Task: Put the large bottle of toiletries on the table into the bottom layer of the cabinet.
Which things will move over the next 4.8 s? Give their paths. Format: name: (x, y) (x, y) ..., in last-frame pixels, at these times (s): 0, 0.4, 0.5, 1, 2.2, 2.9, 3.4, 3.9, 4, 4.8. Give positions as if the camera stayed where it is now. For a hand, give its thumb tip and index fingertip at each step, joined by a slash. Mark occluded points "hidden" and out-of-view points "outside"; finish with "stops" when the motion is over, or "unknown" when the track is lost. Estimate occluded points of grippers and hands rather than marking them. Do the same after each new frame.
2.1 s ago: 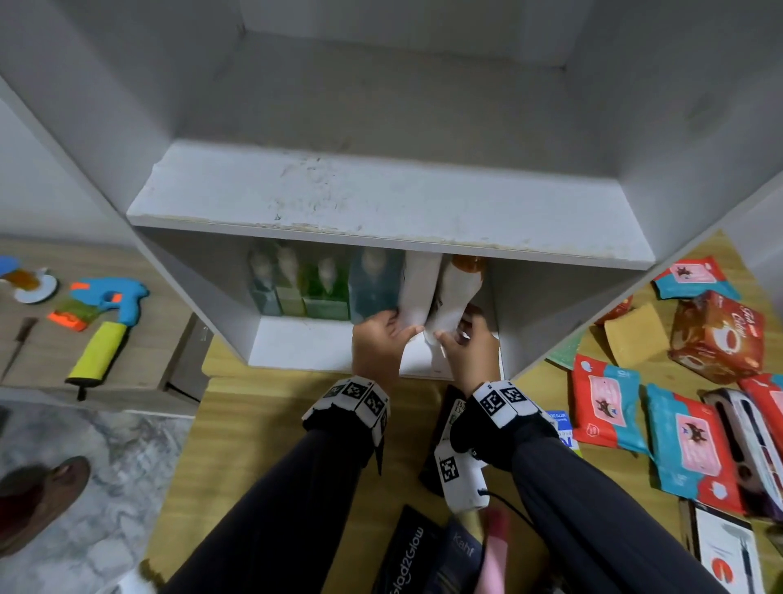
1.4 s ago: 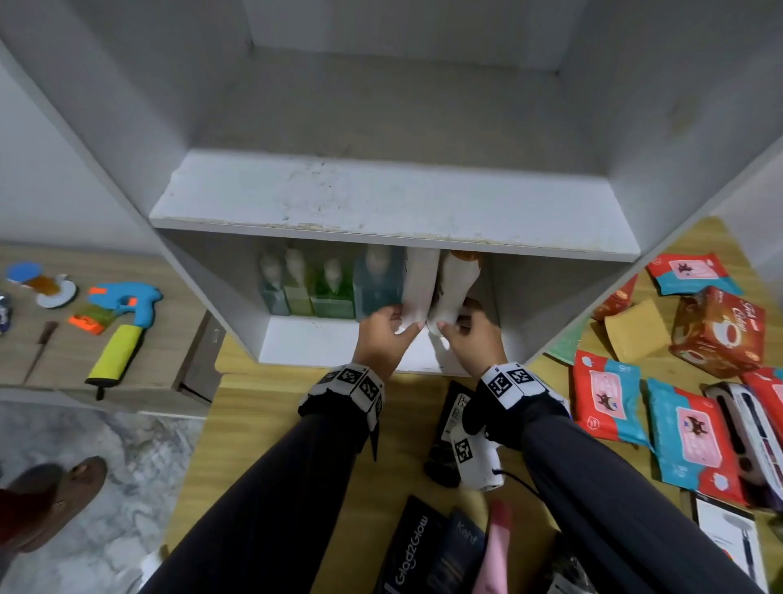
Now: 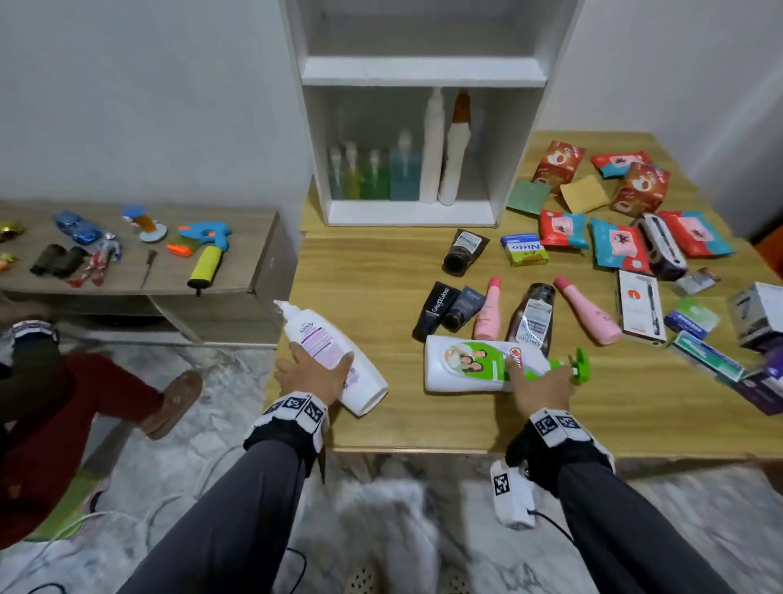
white pump bottle: (333, 356) (332, 352) (336, 347) (349, 318) (470, 145) (491, 125) (496, 121) (491, 132) (492, 133) (489, 121)
white bottle with green pump: (495, 365) (490, 363) (487, 360) (476, 354) (510, 188) (511, 183) (515, 179) (512, 177) (512, 176) (500, 177)
left hand: (351, 354)/(291, 342) (369, 341)/(294, 327) (370, 345)/(302, 318) (375, 342)/(349, 300) (477, 184)/(468, 154) (490, 171)/(483, 147) (500, 164)/(478, 157) (485, 191)/(468, 185) (486, 190)/(468, 186) (479, 189)/(476, 187)
right hand: (508, 360)/(556, 370) (496, 338)/(537, 380) (494, 337)/(520, 374) (472, 335)/(506, 331) (498, 179)/(521, 151) (498, 176)/(520, 154) (504, 181)/(527, 158) (500, 180)/(524, 159) (500, 179)/(523, 159) (487, 169)/(518, 160)

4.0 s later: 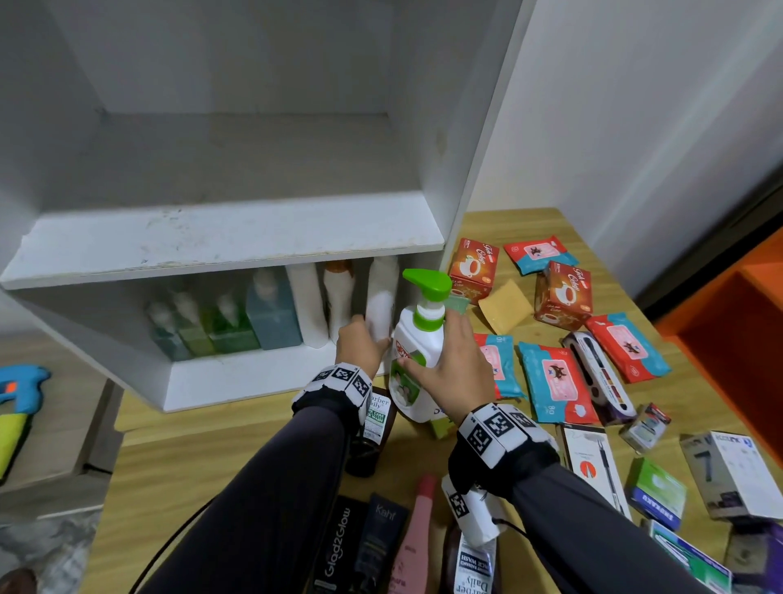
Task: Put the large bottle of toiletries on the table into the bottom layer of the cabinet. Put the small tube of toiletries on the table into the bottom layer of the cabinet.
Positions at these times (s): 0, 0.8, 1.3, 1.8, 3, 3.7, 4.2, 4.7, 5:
white pump bottle: (380, 303) (375, 285) stops
white bottle with green pump: (418, 353) (404, 333) (407, 331) (400, 321) (401, 313) (396, 309) stops
left hand: (389, 339)/(366, 332) (380, 341)/(377, 326) (414, 380)/(381, 326) (394, 373)/(362, 327) (394, 359)/(374, 322) (402, 343)/(388, 323) (385, 367)/(372, 330) (344, 544)/(330, 513) (352, 591)/(328, 562)
right hand: (402, 355)/(430, 319) (383, 334)/(424, 316) (392, 351)/(424, 340) (387, 347)/(415, 336) (389, 341)/(416, 333) (397, 334)/(425, 321) (409, 366)/(425, 330) (466, 550)/(480, 520) (459, 589)/(496, 571)

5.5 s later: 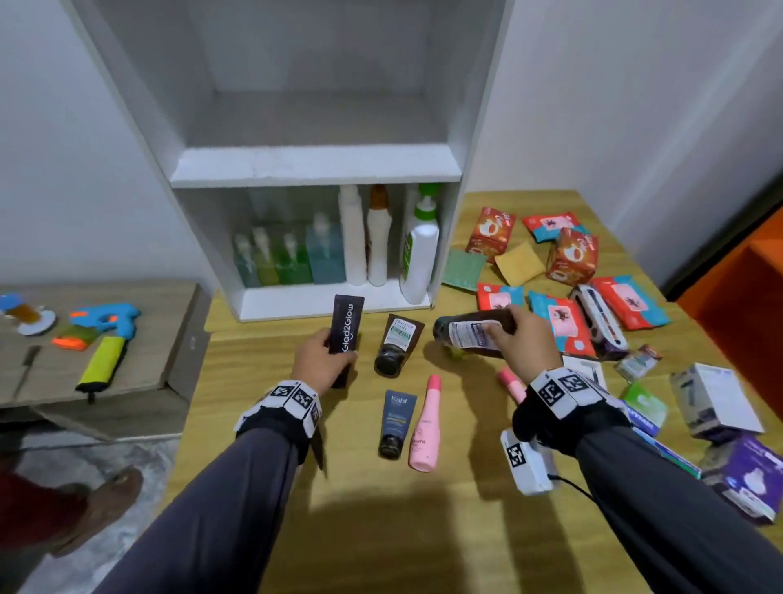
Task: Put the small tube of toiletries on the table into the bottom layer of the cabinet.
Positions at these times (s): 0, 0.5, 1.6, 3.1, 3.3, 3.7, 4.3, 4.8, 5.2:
black Glad2Glow tube: (344, 336) (317, 287) (350, 279) stops
brown Barber Daily tube with white and dark label: (473, 332) (380, 270) (374, 272) (378, 277) stops
dark blue Kahf tube: (395, 423) (395, 423) (395, 423) (395, 418) (395, 424) (346, 411) (263, 297) (282, 288) (289, 282)
brown Barber Daily tube with green label: (396, 344) (396, 344) (396, 344) (394, 340) (392, 347) (381, 352) (309, 280) (312, 279) (315, 277)
left hand: (358, 352)/(345, 334) (322, 294)/(317, 285) (353, 282)/(352, 276) (408, 419)/(387, 401) (406, 427)/(386, 401) (354, 403)/(343, 398) (262, 291)/(259, 285) (282, 281)/(282, 275) (291, 276)/(292, 274)
right hand: (488, 321)/(496, 323) (385, 255)/(385, 259) (379, 254)/(372, 257) (377, 341)/(411, 317) (385, 358)/(407, 325) (372, 335)/(377, 333) (303, 255)/(310, 262) (310, 253)/(309, 256) (312, 252)/(311, 252)

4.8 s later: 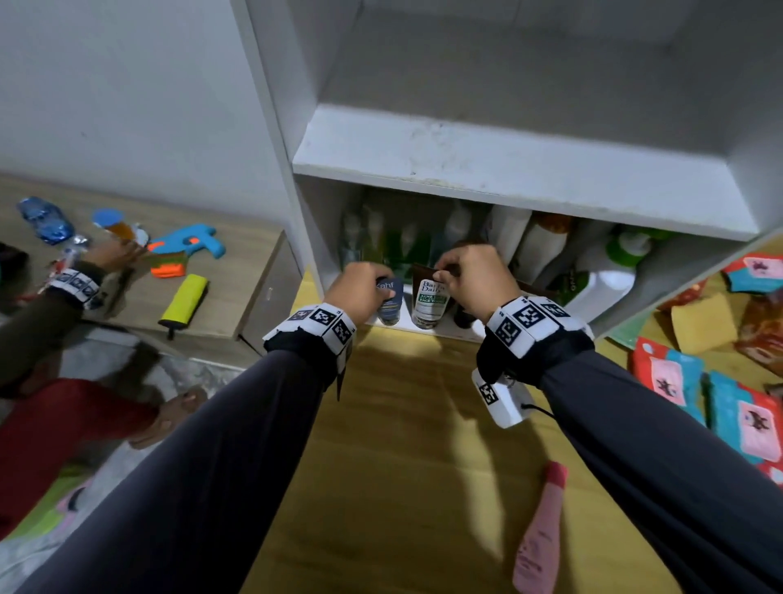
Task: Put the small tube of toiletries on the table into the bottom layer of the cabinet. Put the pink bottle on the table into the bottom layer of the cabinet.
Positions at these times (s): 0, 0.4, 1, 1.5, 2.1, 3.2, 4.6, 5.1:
dark blue Kahf tube: (389, 299) (399, 293) stops
pink bottle: (541, 534) (541, 534) (541, 534) (541, 534) (541, 534) (507, 485) (337, 306) (344, 305)
pink bottle: hidden hidden hidden hidden outside (682, 556) (365, 299) (370, 300)
left hand: (392, 290)/(391, 278) (403, 285)/(404, 281) (407, 283)/(410, 277) (398, 271)/(403, 251) (552, 375)/(550, 361) (538, 475)/(520, 461) (346, 288)/(329, 279) (351, 279)/(333, 280)
right hand: (439, 270)/(435, 270) (443, 268)/(439, 265) (446, 266)/(445, 263) (470, 263)/(468, 248) (736, 419)/(721, 398) (631, 502)/(627, 483) (380, 281)/(381, 263) (372, 275)/(380, 262)

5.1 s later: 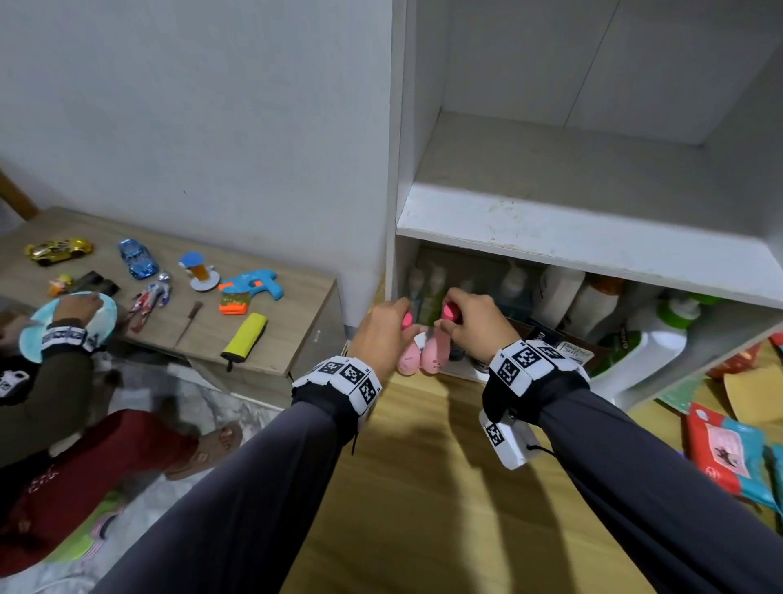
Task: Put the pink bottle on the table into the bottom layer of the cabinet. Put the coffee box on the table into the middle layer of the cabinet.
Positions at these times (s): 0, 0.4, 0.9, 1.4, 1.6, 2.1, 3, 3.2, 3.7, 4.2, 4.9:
pink bottle: (409, 347) (411, 341) (410, 336) (411, 332) (413, 329) (413, 318) (410, 333) stops
red-orange coffee box: (735, 360) (735, 360) (735, 360) (735, 360) (735, 360) (735, 360) (735, 360) (735, 360) (735, 360) (777, 332) outside
left hand: (421, 323)/(407, 322) (419, 318)/(405, 317) (414, 312)/(412, 306) (411, 309)/(412, 303) (412, 308)/(413, 301) (418, 310)/(416, 285) (508, 339)/(503, 330) (642, 389)/(628, 387) outside outside/(777, 334) outside/(779, 313)
right hand: (439, 321)/(446, 310) (433, 319)/(443, 311) (425, 313)/(437, 307) (423, 309)/(436, 303) (424, 307)/(435, 301) (434, 307)/(437, 295) (545, 373)/(546, 354) (682, 428)/(680, 407) outside outside outside

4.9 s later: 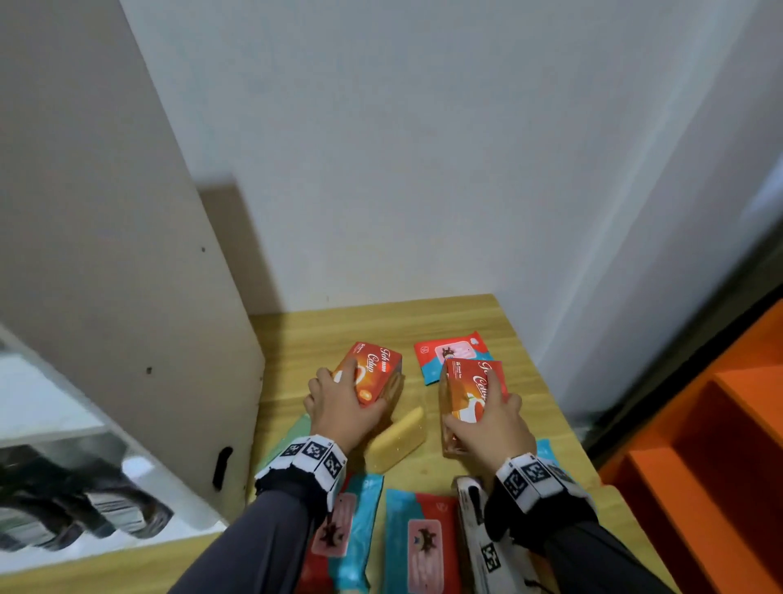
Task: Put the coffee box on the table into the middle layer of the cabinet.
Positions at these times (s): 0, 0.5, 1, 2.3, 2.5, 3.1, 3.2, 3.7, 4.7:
red-orange coffee box: (368, 375) (252, 517) outside outside outside outside outside outside outside
red-orange coffee box: (472, 402) (455, 506) outside outside outside outside outside outside outside
left hand: (385, 395)/(354, 356) outside/(253, 455) outside outside outside outside outside outside outside/(164, 593)
right hand: (446, 415)/(491, 370) (383, 575)/(502, 465) unknown

